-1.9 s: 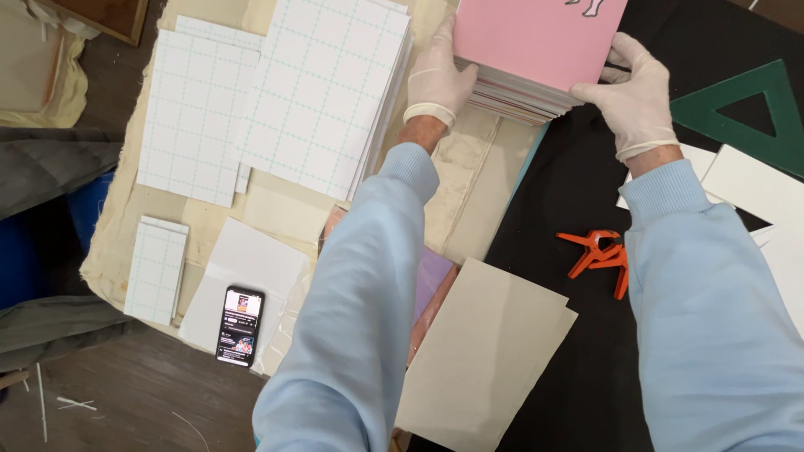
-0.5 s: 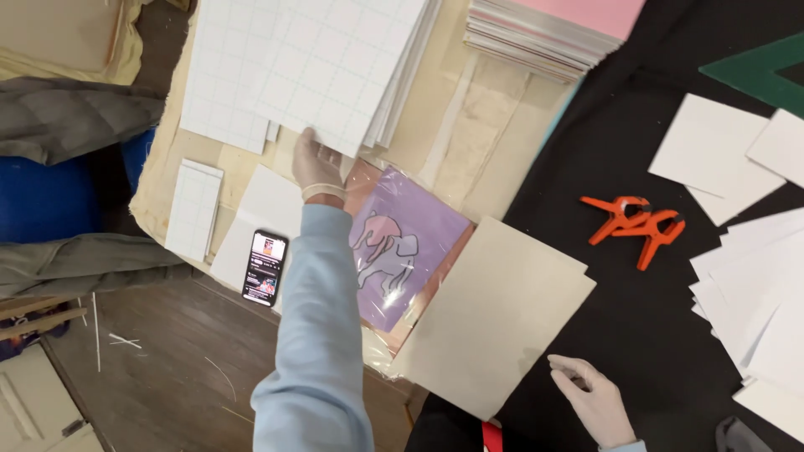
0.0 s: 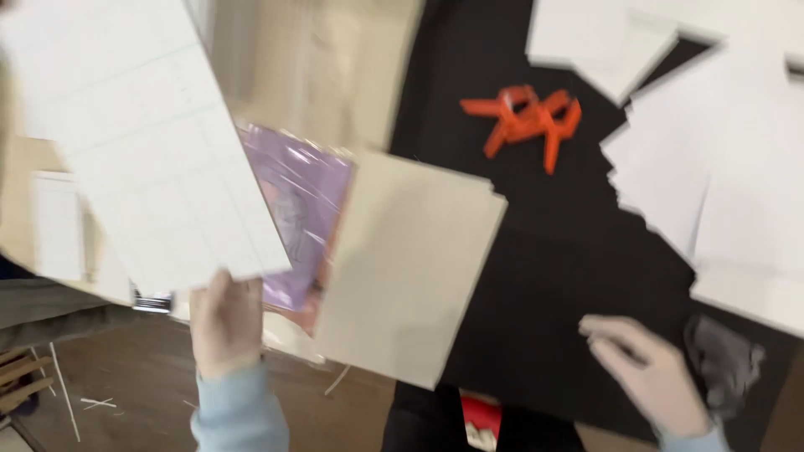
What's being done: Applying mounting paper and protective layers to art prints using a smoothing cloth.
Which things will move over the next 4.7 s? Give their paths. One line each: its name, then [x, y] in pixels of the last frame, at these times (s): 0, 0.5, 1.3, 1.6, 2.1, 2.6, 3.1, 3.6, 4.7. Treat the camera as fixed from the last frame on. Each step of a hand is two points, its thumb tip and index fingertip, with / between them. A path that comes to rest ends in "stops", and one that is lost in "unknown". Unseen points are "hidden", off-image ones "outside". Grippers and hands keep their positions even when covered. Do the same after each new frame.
white grid-backed mounting board: [148, 141] [526, 290] [532, 331] [528, 324] [520, 333] stops
left hand: [227, 272]/[221, 237] [488, 397]/[492, 360] [502, 409]/[510, 396] [483, 441]/[486, 427] [491, 415]/[507, 388] [493, 413]/[506, 385] [495, 410]/[508, 382] [492, 407]/[504, 381] [493, 406]/[498, 381]
right hand: [598, 345]/[588, 325] [647, 384]/[646, 363] [526, 427]/[528, 415] [525, 423]/[532, 409] [519, 426]/[530, 410] [520, 428]/[528, 411] [525, 425]/[530, 408] [529, 421]/[533, 416] [531, 413]/[539, 412]

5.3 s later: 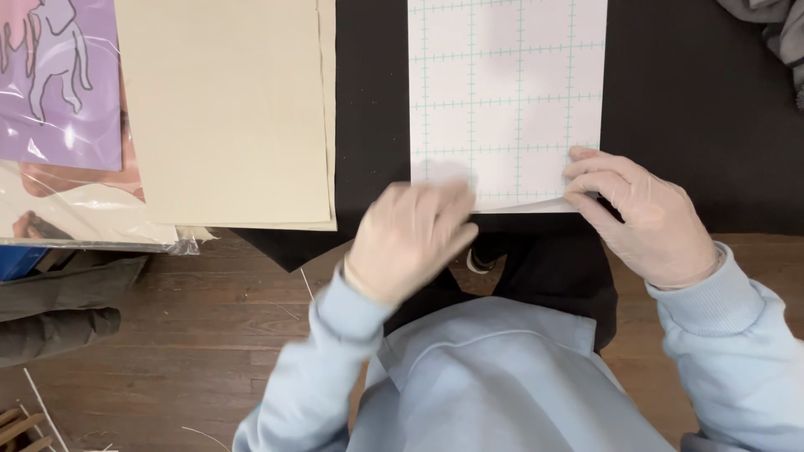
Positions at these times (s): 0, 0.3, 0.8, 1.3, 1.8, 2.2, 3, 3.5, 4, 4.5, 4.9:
left hand: [477, 247]/[471, 209] [513, 285]/[510, 238] [509, 275]/[498, 218] [513, 273]/[486, 210] [513, 264]/[495, 202] [511, 257]/[497, 198] stops
right hand: [573, 199]/[580, 186] [571, 197]/[577, 182] [573, 197]/[579, 184] [572, 197]/[579, 183] [568, 201]/[579, 188] [532, 266]/[531, 233] [501, 270]/[525, 200] [495, 272]/[524, 201] [493, 273]/[517, 203] stops

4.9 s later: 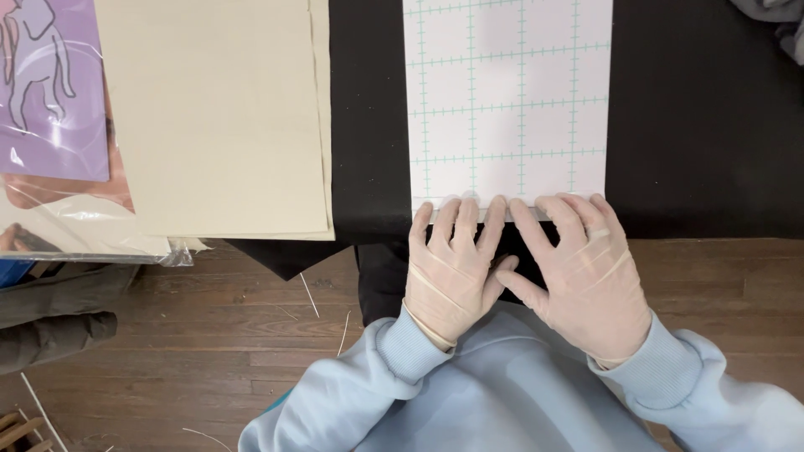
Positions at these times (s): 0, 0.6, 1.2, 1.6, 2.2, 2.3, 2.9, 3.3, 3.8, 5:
white grid-backed mounting board: [507, 97] [507, 96] [505, 97] [506, 98] [507, 98] [506, 100] [520, 104] [524, 107] [530, 105] [492, 79]
left hand: [511, 259]/[497, 197] [498, 258]/[478, 201] [497, 258]/[479, 202] [498, 258]/[478, 201] [464, 228]/[472, 196] [455, 223]/[469, 201] [484, 192]/[492, 187] [485, 211]/[493, 193] [476, 203]/[500, 192] [445, 199]/[460, 188]
right hand: [501, 274]/[517, 206] [502, 272]/[520, 205] [556, 271]/[570, 207] [592, 259]/[602, 206] [569, 224]/[559, 206] [558, 223]/[547, 207] [514, 229]/[498, 213] [486, 235]/[475, 218] [449, 237]/[455, 235] [637, 201]/[622, 189]

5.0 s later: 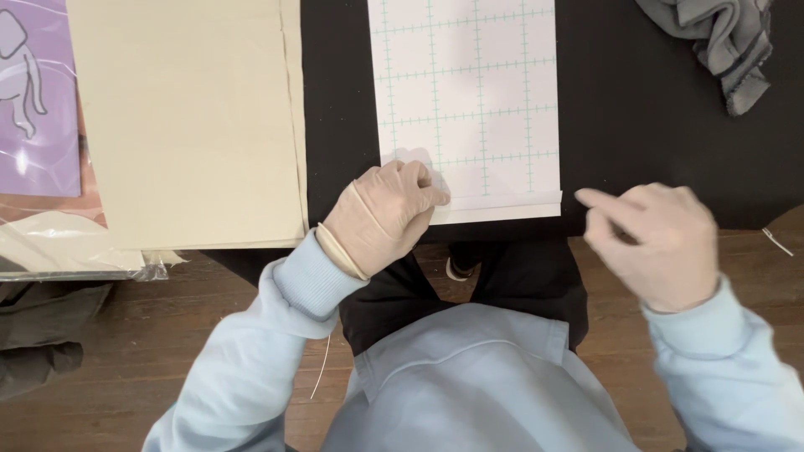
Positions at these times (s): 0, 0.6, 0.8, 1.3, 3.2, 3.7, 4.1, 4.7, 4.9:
white grid-backed mounting board: [467, 98] [484, 108] [484, 105] [472, 99] [476, 120] [459, 131] [454, 114] [454, 121] [459, 119]
white foam board strip: hidden outside outside outside hidden [650, 236] [476, 209] [567, 212] [569, 203]
left hand: [426, 208]/[440, 198] [507, 286]/[486, 233] [500, 284]/[480, 226] outside [425, 253]/[459, 221] [431, 240]/[456, 212] [458, 256]/[467, 219] [418, 256]/[399, 197] [418, 250]/[403, 196]
right hand: [601, 209]/[587, 199] outside outside [603, 222]/[564, 196] unknown

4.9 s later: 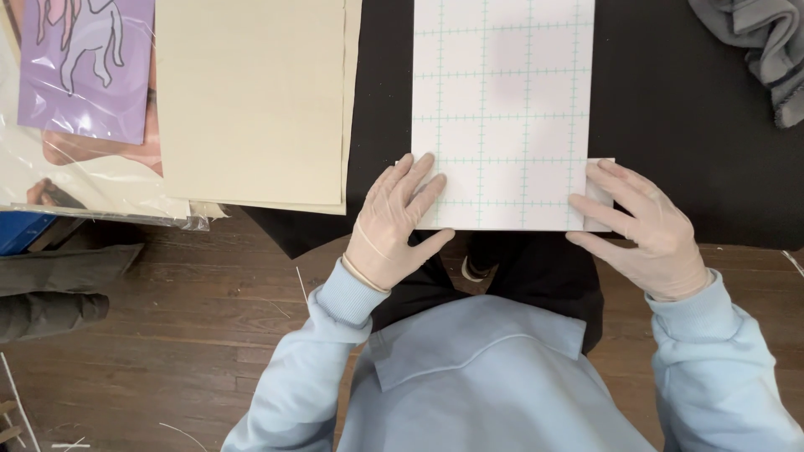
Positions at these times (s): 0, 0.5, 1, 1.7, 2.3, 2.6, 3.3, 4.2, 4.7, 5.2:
white grid-backed mounting board: [501, 105] [507, 111] [506, 110] [522, 101] [558, 47] stops
white foam board strip: [599, 196] [601, 191] [608, 190] [600, 192] [645, 164] stops
purple print with two bent figures: [85, 50] [85, 50] [85, 50] [85, 50] [85, 50] [72, 44] [110, 50] outside hidden outside
left hand: [448, 231]/[440, 176] [447, 226]/[442, 174] [450, 228]/[445, 176] [443, 230]/[424, 174] [291, 278]/[270, 265] [348, 312]/[338, 308] [359, 306]/[355, 306] [253, 263]/[218, 244] outside outside
right hand: [574, 237]/[575, 199] [576, 232]/[579, 196] [581, 232]/[587, 195] [587, 229]/[587, 187] outside outside outside unknown

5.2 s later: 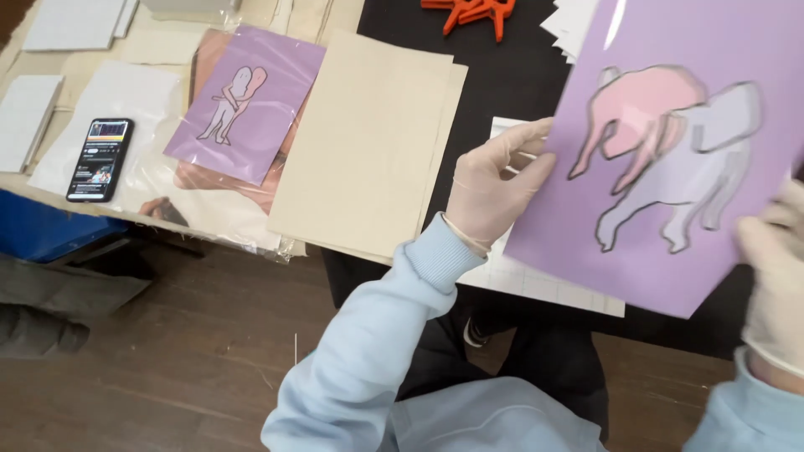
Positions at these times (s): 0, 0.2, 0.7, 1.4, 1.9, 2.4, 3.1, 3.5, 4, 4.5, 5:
purple print with two bent figures: [660, 144] [559, 189] [542, 211] [539, 215] [537, 223] [536, 226] [528, 227] [525, 228] [525, 230] stops
left hand: [546, 163]/[549, 125] [496, 190]/[494, 162] [486, 210]/[480, 181] [469, 296]/[488, 248] [470, 289]/[485, 246] [471, 288]/[487, 247] [469, 287]/[489, 248] [468, 288]/[488, 249] [465, 287]/[485, 249] stops
right hand: [727, 226]/[746, 184] [627, 227]/[638, 200] [603, 241]/[616, 218] [582, 318]/[582, 281] [586, 314]/[582, 284] [584, 316]/[581, 285] [587, 311]/[581, 285] [591, 313]/[581, 287] [591, 311]/[580, 287] [586, 313]/[579, 285] [581, 310]/[575, 284]

